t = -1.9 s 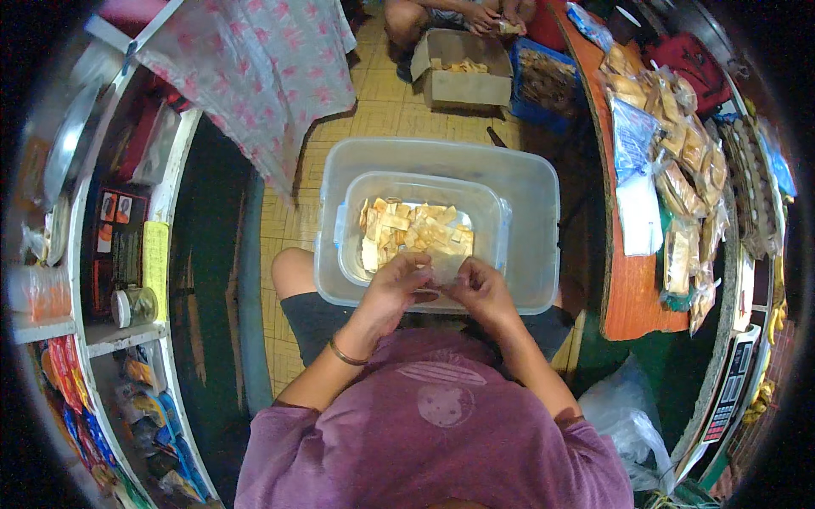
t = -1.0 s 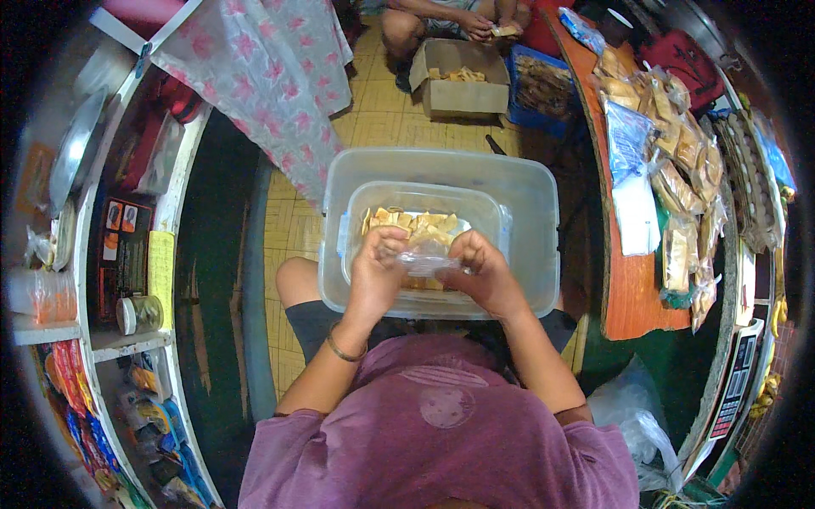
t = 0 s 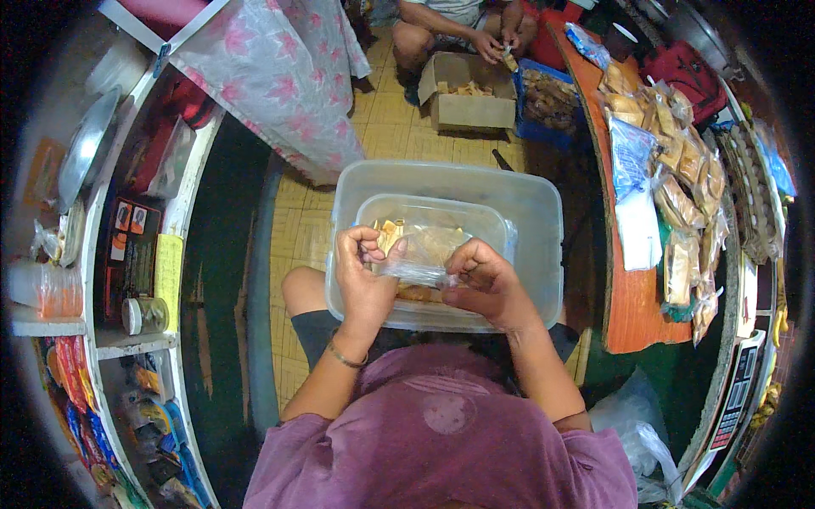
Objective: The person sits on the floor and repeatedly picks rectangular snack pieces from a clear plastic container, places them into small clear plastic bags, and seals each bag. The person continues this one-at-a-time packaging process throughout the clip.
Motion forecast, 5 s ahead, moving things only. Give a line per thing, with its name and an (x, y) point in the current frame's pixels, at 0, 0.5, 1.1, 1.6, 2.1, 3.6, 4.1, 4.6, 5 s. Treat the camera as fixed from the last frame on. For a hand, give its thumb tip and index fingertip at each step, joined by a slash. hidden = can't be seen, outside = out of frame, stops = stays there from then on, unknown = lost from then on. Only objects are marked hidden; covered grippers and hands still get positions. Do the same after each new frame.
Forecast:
small clear plastic bag: (420, 258) (440, 246) (441, 272) (388, 266) (284, 284) (301, 294) (289, 288) (301, 285) (319, 282)
pale rectangular snack piece: hidden hidden hidden hidden hidden (391, 267) (410, 275) hidden hidden
left hand: (397, 246)/(376, 233) (406, 263)/(400, 249) (417, 316)/(426, 306) (360, 292)/(363, 269) (287, 310)/(281, 295) (309, 312)/(305, 304) (315, 310)/(309, 298) (309, 313)/(310, 301) (324, 311)/(327, 303)
right hand: (437, 299)/(445, 269) (476, 254)/(476, 240) (492, 270)/(478, 222) (457, 277)/(451, 212) (464, 277)/(467, 264) (412, 267)/(410, 263) (427, 282)/(420, 267) (416, 270)/(414, 255) (341, 285)/(331, 271)

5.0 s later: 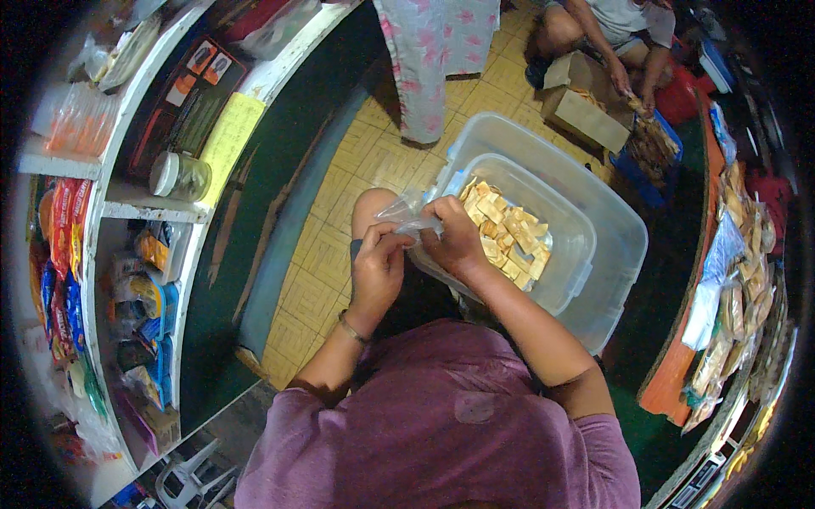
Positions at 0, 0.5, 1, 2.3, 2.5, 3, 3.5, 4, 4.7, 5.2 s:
small clear plastic bag: (407, 214) (403, 234) (418, 207) (381, 229) (385, 230) (387, 227) (395, 228) (393, 227) (377, 230) (381, 241)
pale rectangular snack piece: hidden hidden hidden (482, 246) (483, 247) (479, 237) (417, 253) (412, 243) (387, 229) (386, 229)
left hand: (399, 246)/(407, 239) (377, 242)/(374, 218) (408, 228)/(412, 218) (370, 248)/(370, 230) (373, 248)/(375, 232) (383, 245)/(382, 227) (398, 252)/(391, 227) (404, 257)/(397, 228) (394, 282)/(404, 258) (392, 276)/(360, 251)
right hand: (427, 226)/(428, 208) (426, 253)/(431, 233) (439, 240)/(433, 218) (498, 262)/(494, 239) (493, 266)/(492, 243) (491, 258)/(503, 233) (429, 278)/(449, 252) (414, 260)/(431, 240) (405, 265)/(391, 241) (405, 264)/(395, 244)

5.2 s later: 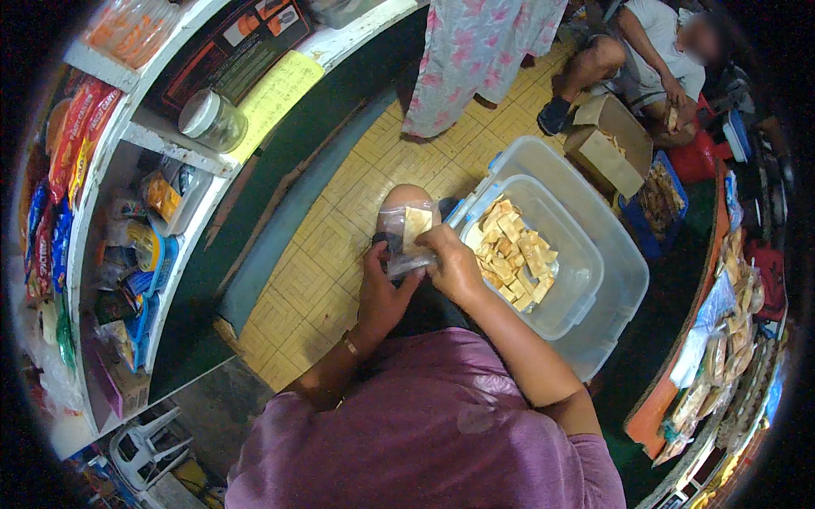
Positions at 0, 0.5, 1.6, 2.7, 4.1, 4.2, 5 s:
pale rectangular snack piece: (416, 225) (393, 231) (400, 226) (397, 229) (390, 228) (390, 229) (407, 224)
left hand: (411, 273)/(385, 242) (397, 271)/(383, 242) (406, 291)/(400, 261) (369, 216)/(356, 202) (374, 222)/(360, 198) (374, 221)/(360, 199) (434, 289)/(421, 231)
right hand: (428, 264)/(423, 242) (426, 265)/(421, 245) (418, 252)/(424, 231) (443, 265)/(437, 244) (523, 263)/(533, 249) (524, 260)/(533, 248) (500, 292)/(511, 271)

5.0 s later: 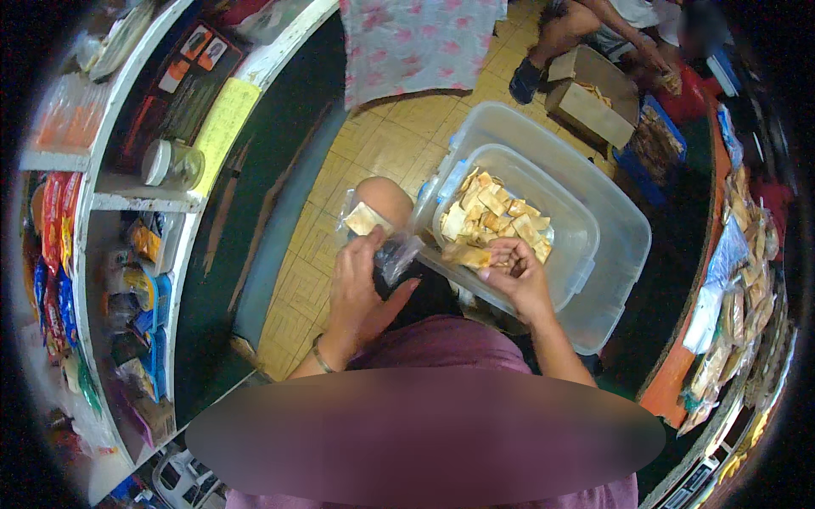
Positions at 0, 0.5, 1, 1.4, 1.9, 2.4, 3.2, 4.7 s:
small clear plastic bag: (378, 235) (373, 229) (370, 227) (363, 226) (365, 226) (372, 228) (382, 228) (371, 245)
golden rectangular snack piece: (469, 257) (431, 255) (423, 250) (423, 250) (415, 256) (419, 242) (388, 231) (365, 240)
left hand: (407, 282)/(378, 226) (406, 262)/(392, 220) (408, 261)/(394, 223) (407, 255)/(395, 218) (397, 259)/(392, 235) (409, 261)/(412, 243) (420, 267)/(423, 241) (395, 278)/(392, 257)
right hand: (482, 272)/(492, 248) (440, 277)/(455, 253) (428, 265)/(444, 247) (430, 268)/(439, 248) (424, 271)/(429, 243) (423, 259)/(438, 234) (426, 252)/(416, 223) (416, 258)/(400, 244)

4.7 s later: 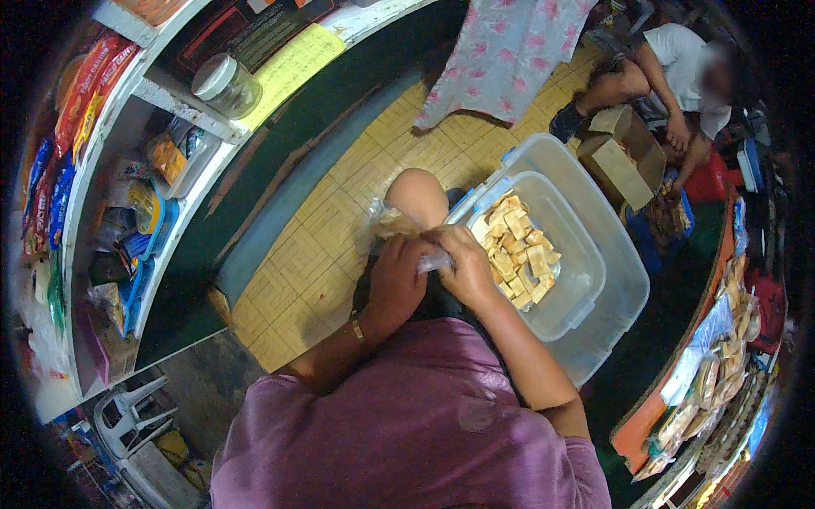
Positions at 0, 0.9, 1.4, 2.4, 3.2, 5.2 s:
small clear plastic bag: (405, 232) (416, 222) (420, 227) (414, 216) (410, 215) (394, 225)
golden rectangular snack piece: (400, 225) (417, 219) (419, 213) (418, 202) (417, 203) (391, 210)
left hand: (420, 270)/(425, 248) (413, 270)/(413, 250) (410, 263)/(399, 227) (412, 238)/(398, 206) (404, 240)/(390, 207) (352, 200)/(353, 201)
right hand: (443, 256)/(433, 238) (436, 247)/(438, 221) (438, 253)/(432, 223) (431, 236)/(425, 212) (419, 241)/(412, 231) (532, 288)/(535, 280)

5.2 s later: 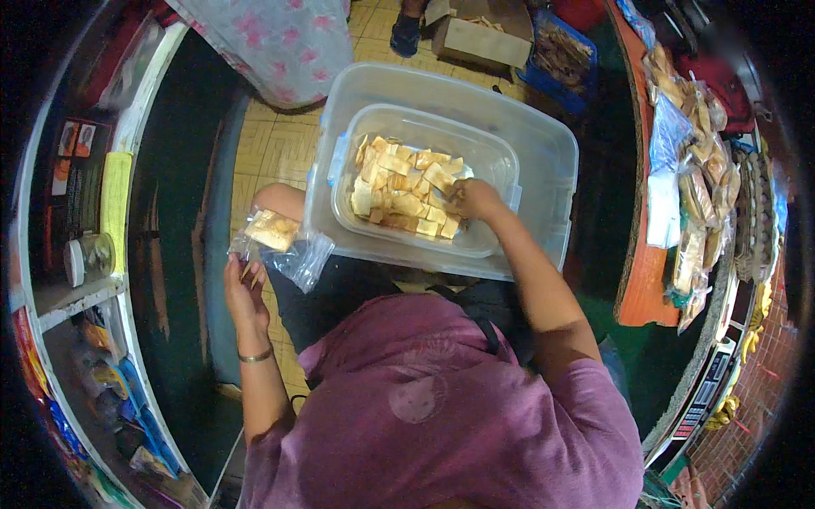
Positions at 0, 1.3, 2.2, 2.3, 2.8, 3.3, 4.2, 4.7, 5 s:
long rectangular snack piece: hidden hidden (441, 199) (443, 198) (377, 259) (352, 256) (328, 254) (300, 248) (285, 248)
left hand: (230, 255)/(238, 251) (237, 254)/(226, 244) (282, 251)/(275, 239) (297, 265)/(289, 254) (352, 287)/(336, 261) (320, 278)/(313, 244) (336, 284)/(323, 245) (339, 288)/(324, 247) (339, 290)/(324, 250)
right hand: (454, 205)/(453, 194) (433, 213)/(431, 205) (455, 200)/(454, 188) (461, 201)/(458, 191) (409, 255)/(399, 243) (384, 254)/(376, 243) (346, 254)/(341, 244) (330, 252)/(324, 241) (316, 246)/(310, 230)

